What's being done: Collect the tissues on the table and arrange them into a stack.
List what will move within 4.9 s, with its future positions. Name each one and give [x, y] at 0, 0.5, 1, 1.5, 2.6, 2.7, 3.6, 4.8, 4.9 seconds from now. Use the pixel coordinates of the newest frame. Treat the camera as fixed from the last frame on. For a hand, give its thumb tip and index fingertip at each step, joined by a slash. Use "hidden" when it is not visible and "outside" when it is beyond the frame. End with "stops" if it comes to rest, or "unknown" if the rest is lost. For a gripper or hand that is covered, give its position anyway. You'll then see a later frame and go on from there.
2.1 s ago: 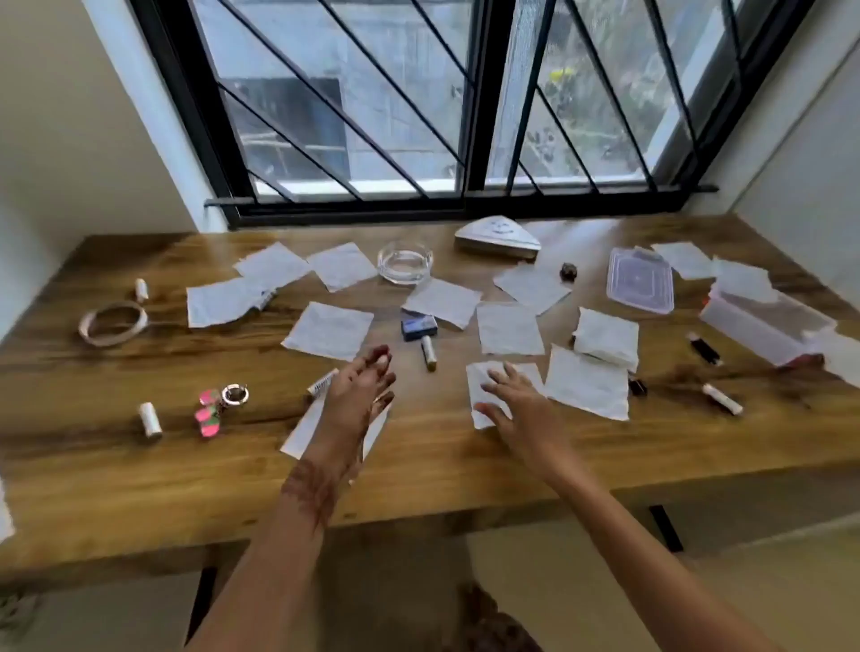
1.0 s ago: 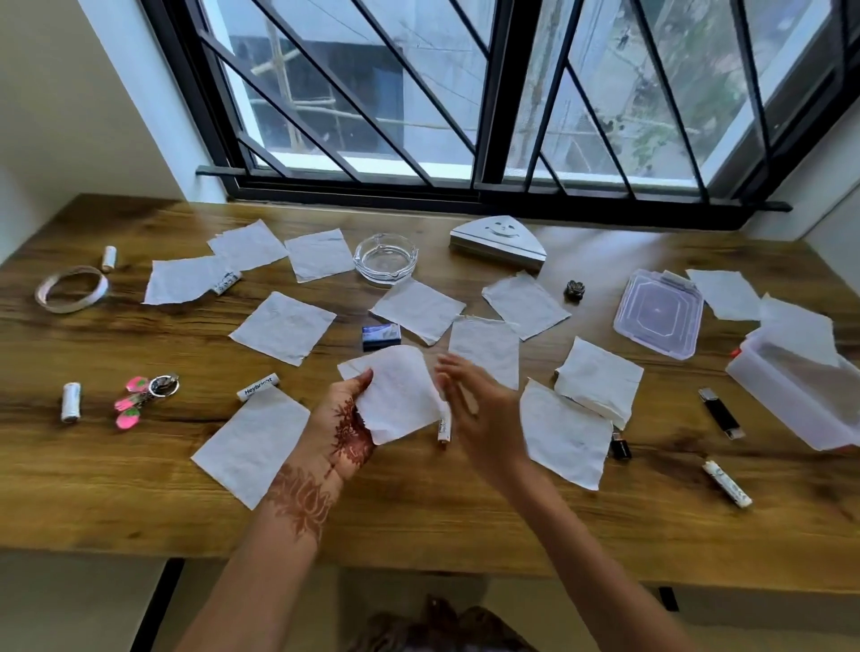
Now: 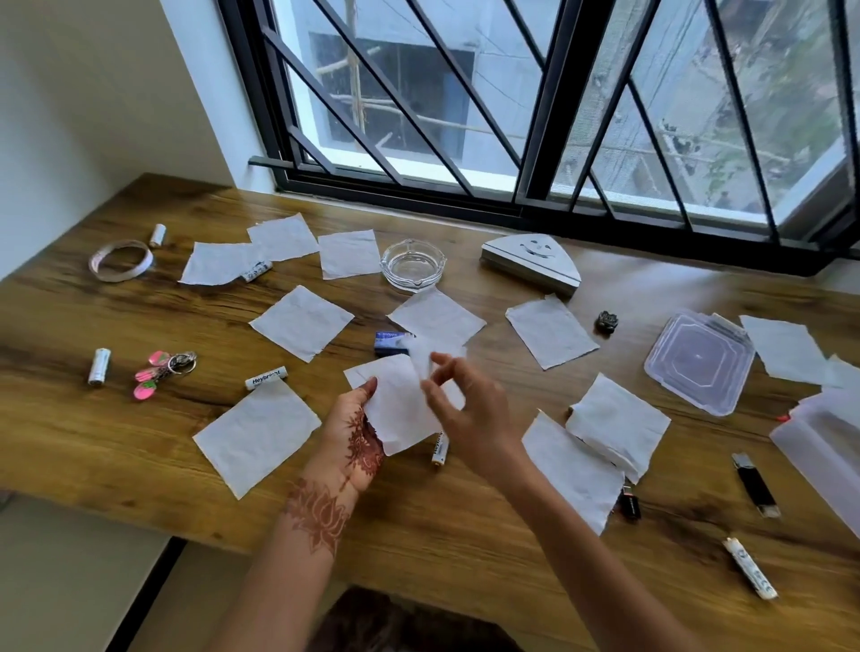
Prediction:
stack of white tissues: [396, 401] [371, 383] [347, 363] [341, 347] [372, 328] [371, 327] [280, 341] [200, 382] [188, 380]
white tissue: [437, 367] [391, 371] hidden hidden hidden hidden hidden hidden hidden
white tissue: [437, 317] [437, 317] [436, 318] [385, 364] hidden hidden hidden hidden hidden
white tissue: [551, 331] [551, 331] [551, 331] [551, 331] [550, 325] [548, 325] [280, 336] hidden hidden
white tissue: [301, 323] [301, 323] [301, 323] [301, 323] [301, 323] [301, 323] [301, 323] [219, 382] [214, 381]
left hand: [384, 374]/[402, 382] [364, 356]/[381, 363] [336, 340]/[341, 343] [334, 321]/[356, 330] [359, 312]/[366, 308] [356, 311]/[366, 306] [281, 326]/[308, 334] [185, 354]/[234, 358] [169, 348]/[230, 357]
right hand: [419, 382]/[422, 387] [388, 348]/[393, 343] [435, 355]/[437, 348] [377, 313]/[376, 326] [521, 312]/[525, 315] [519, 309]/[523, 311] [292, 358]/[287, 338] [209, 373]/[209, 382] [196, 380]/[190, 393]

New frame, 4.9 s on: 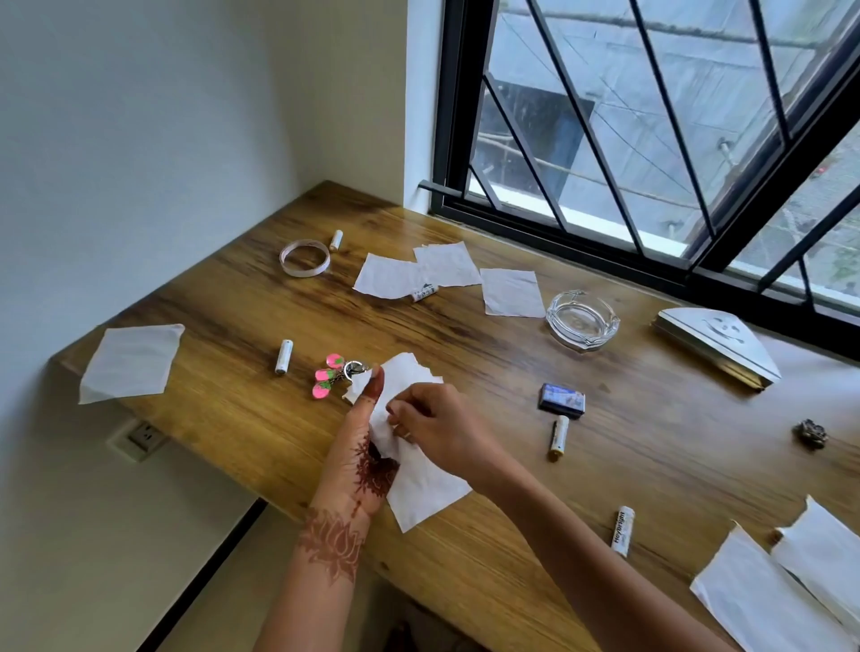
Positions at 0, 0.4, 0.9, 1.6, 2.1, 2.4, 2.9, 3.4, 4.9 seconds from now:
stack of white tissues: [394, 401] [369, 410] [373, 401] [422, 368] [413, 363] [403, 358] [393, 370] [346, 363] [290, 310]
white tissue: [426, 487] [431, 473] [449, 433] [430, 357] hidden hidden hidden hidden hidden
white tissue: [512, 293] [512, 293] [512, 293] [512, 293] [512, 293] [509, 295] [438, 343] [355, 366] hidden
white tissue: [388, 277] [388, 277] [388, 277] [388, 277] [388, 277] [388, 277] [388, 277] [388, 277] [298, 307]
left hand: [389, 367]/[429, 385] [355, 395]/[363, 387] [358, 384]/[366, 378] [394, 342]/[427, 351] [406, 352]/[406, 343] [395, 347]/[396, 334] [374, 347]/[387, 344] [330, 327]/[365, 346] [279, 291]/[304, 306]
right hand: [396, 402]/[385, 411] [461, 423]/[472, 425] [484, 419]/[490, 422] [399, 387]/[401, 355] [510, 311]/[509, 306] [525, 311]/[519, 322] [425, 323]/[426, 329] [352, 348]/[343, 356] [274, 323]/[271, 313]

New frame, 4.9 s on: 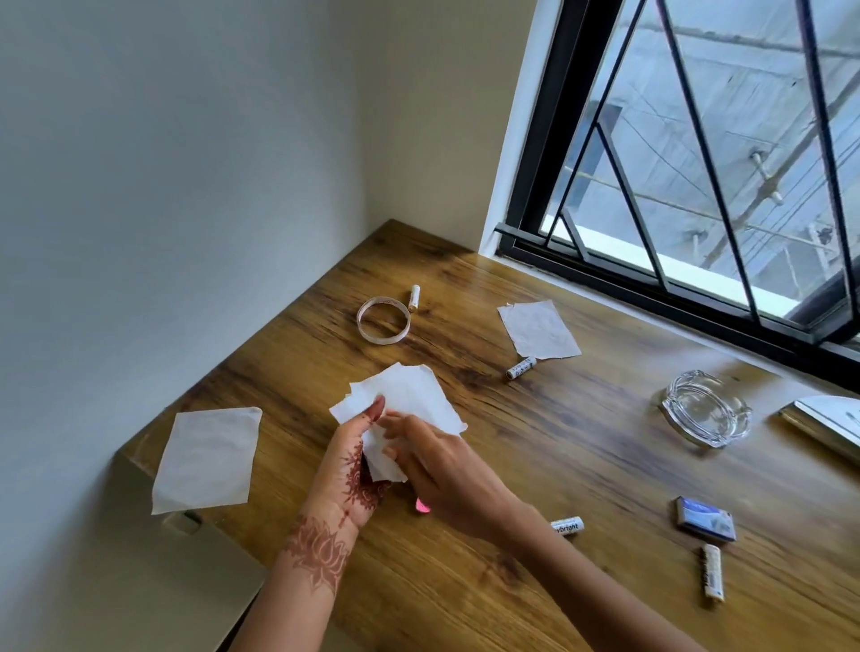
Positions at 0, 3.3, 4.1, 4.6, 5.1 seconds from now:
stack of white tissues: [398, 414] [347, 463] [600, 540] [766, 624] [831, 651]
white tissue: [207, 458] [372, 403] [634, 564] hidden hidden
left hand: [386, 391]/[412, 407] [329, 447]/[359, 441] [601, 520]/[619, 518] [757, 594]/[778, 588] [824, 616]/[851, 620]
right hand: [390, 442]/[379, 422] [392, 399]/[387, 375] [676, 574]/[658, 538] outside outside

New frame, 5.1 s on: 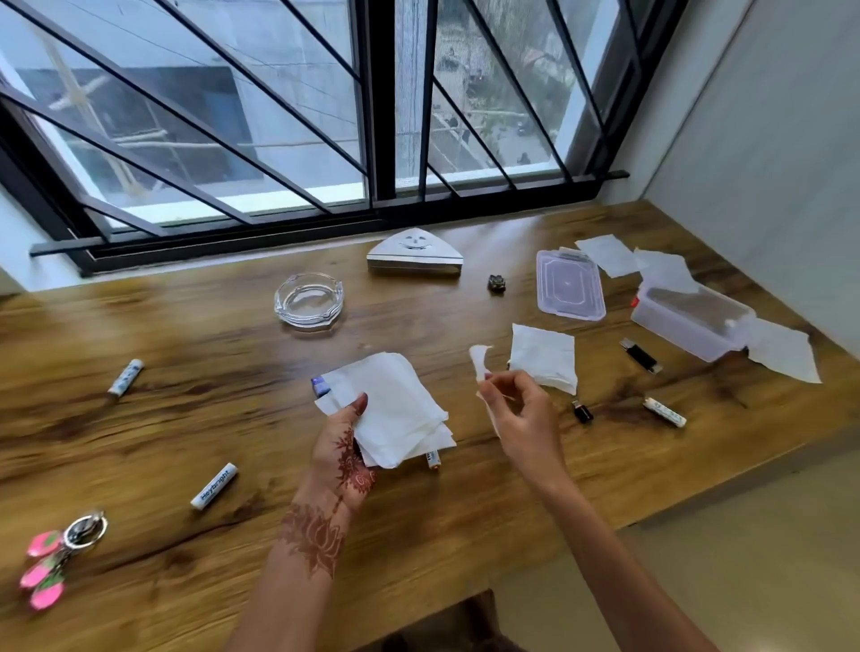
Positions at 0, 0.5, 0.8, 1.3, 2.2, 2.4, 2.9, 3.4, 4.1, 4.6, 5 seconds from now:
stack of white tissues: [386, 407] [401, 397] [416, 393] [436, 385] [457, 367] [470, 365] [573, 348] [657, 323] [652, 306] [619, 294] [619, 287]
white tissue: [485, 379] [410, 397] hidden hidden hidden hidden hidden hidden hidden hidden hidden
white tissue: [543, 358] [543, 358] [543, 358] [544, 359] [459, 368] [470, 367] hidden hidden hidden hidden hidden
white tissue: [782, 350] [782, 350] [782, 350] [782, 350] [782, 350] [782, 350] [782, 350] [777, 344] [724, 270] [626, 291] hidden
left hand: [373, 390]/[385, 380] [396, 379]/[422, 381] [404, 379]/[416, 370] [423, 370]/[436, 361] [439, 338]/[474, 347] [464, 353]/[497, 351] [563, 332]/[578, 327] [647, 308]/[662, 309] [644, 294]/[661, 290] [614, 282]/[631, 280] [608, 274]/[621, 272]
right hand: [479, 382]/[480, 382] [412, 412]/[401, 404] [515, 380]/[514, 364] [573, 384]/[563, 376] [455, 395]/[448, 391] [486, 368]/[476, 360] [711, 324]/[700, 325] [780, 371]/[776, 366] [714, 266]/[706, 270] [659, 267]/[643, 266] [686, 289]/[680, 278]

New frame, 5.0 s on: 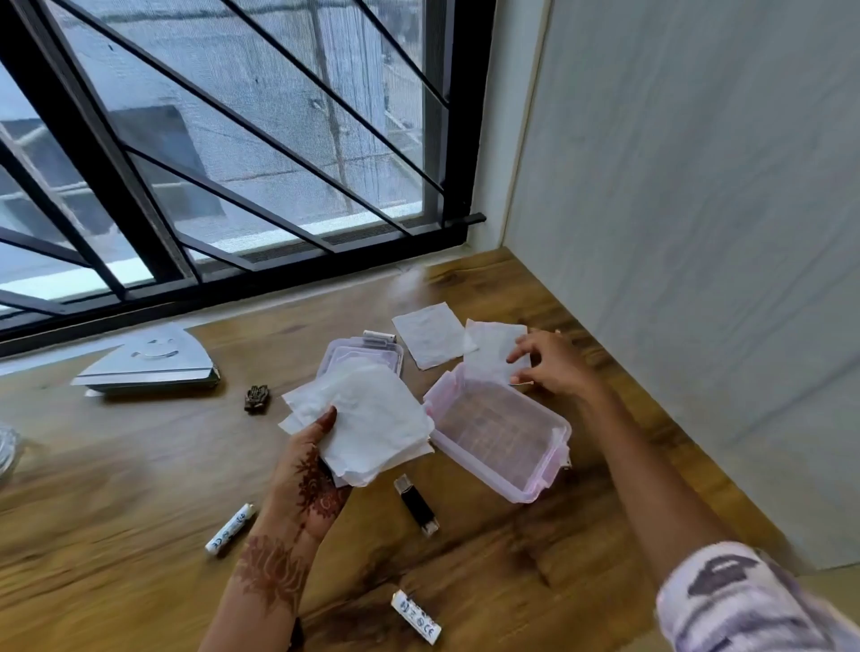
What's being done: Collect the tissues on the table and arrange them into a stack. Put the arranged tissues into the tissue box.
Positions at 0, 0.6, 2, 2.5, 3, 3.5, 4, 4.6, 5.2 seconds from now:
stack of white tissues: [360, 419] [367, 415] [338, 407] [335, 413] [301, 431] [125, 487] outside outside outside
white tissue: [494, 351] [499, 330] hidden hidden hidden hidden hidden hidden hidden
white tissue: [433, 335] [433, 335] [431, 340] [414, 313] [316, 416] hidden hidden hidden hidden
fan-shaped metal tissue holder: [148, 363] [148, 363] [148, 363] [148, 363] [148, 363] [148, 363] [145, 367] [67, 417] [58, 562]
left hand: [343, 403]/[367, 396] [349, 396]/[369, 383] [313, 392]/[338, 377] [307, 399]/[333, 384] [262, 409]/[323, 405] [96, 478]/[121, 453] outside outside outside
right hand: [510, 381]/[505, 363] [509, 337]/[514, 337] [465, 356]/[455, 355] [428, 316]/[430, 317] [288, 441]/[294, 435] [179, 376]/[195, 382] [176, 370]/[206, 371] [104, 452]/[118, 451] [75, 620]/[119, 564]

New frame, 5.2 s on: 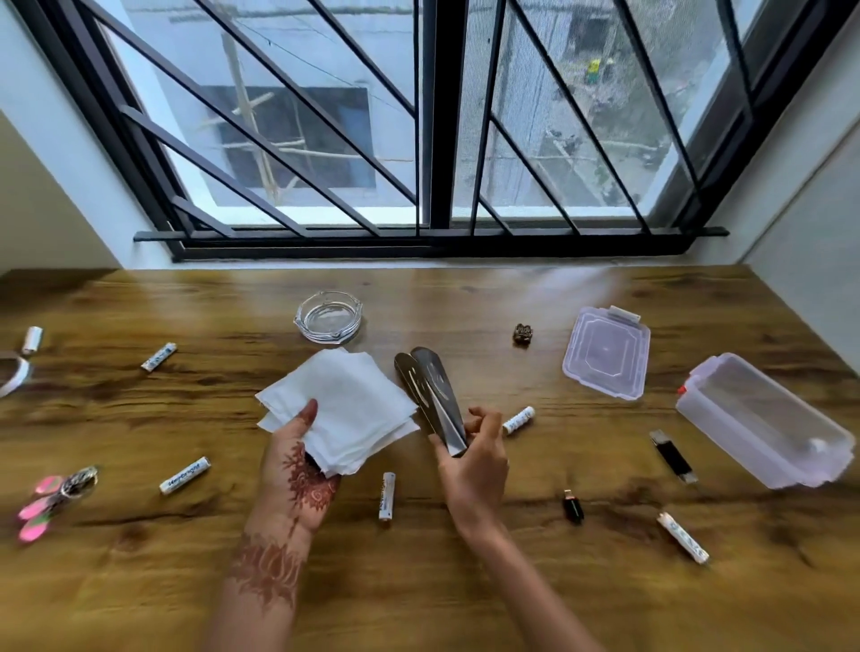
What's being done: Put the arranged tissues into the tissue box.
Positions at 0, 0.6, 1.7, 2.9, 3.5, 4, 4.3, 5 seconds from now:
stack of white tissues: [339, 409] [368, 404] [434, 340] [427, 358] [436, 391] [436, 392] [429, 396] [482, 314]
fan-shaped metal tissue holder: [431, 397] [442, 409] [442, 409] [442, 409] [440, 388] [442, 398] [438, 402] [490, 318]
left hand: [324, 394]/[332, 386] [354, 385]/[369, 377] [414, 330]/[436, 311] [397, 341]/[431, 339] [412, 355]/[428, 349] [409, 356]/[419, 322] [411, 412]/[397, 374] [470, 357]/[493, 328]
right hand: [430, 439]/[465, 413] [437, 375]/[448, 364] [462, 372]/[466, 354] [438, 386]/[455, 362] [449, 420]/[453, 400] [439, 434]/[458, 396] [430, 436]/[451, 396] [483, 352]/[496, 320]

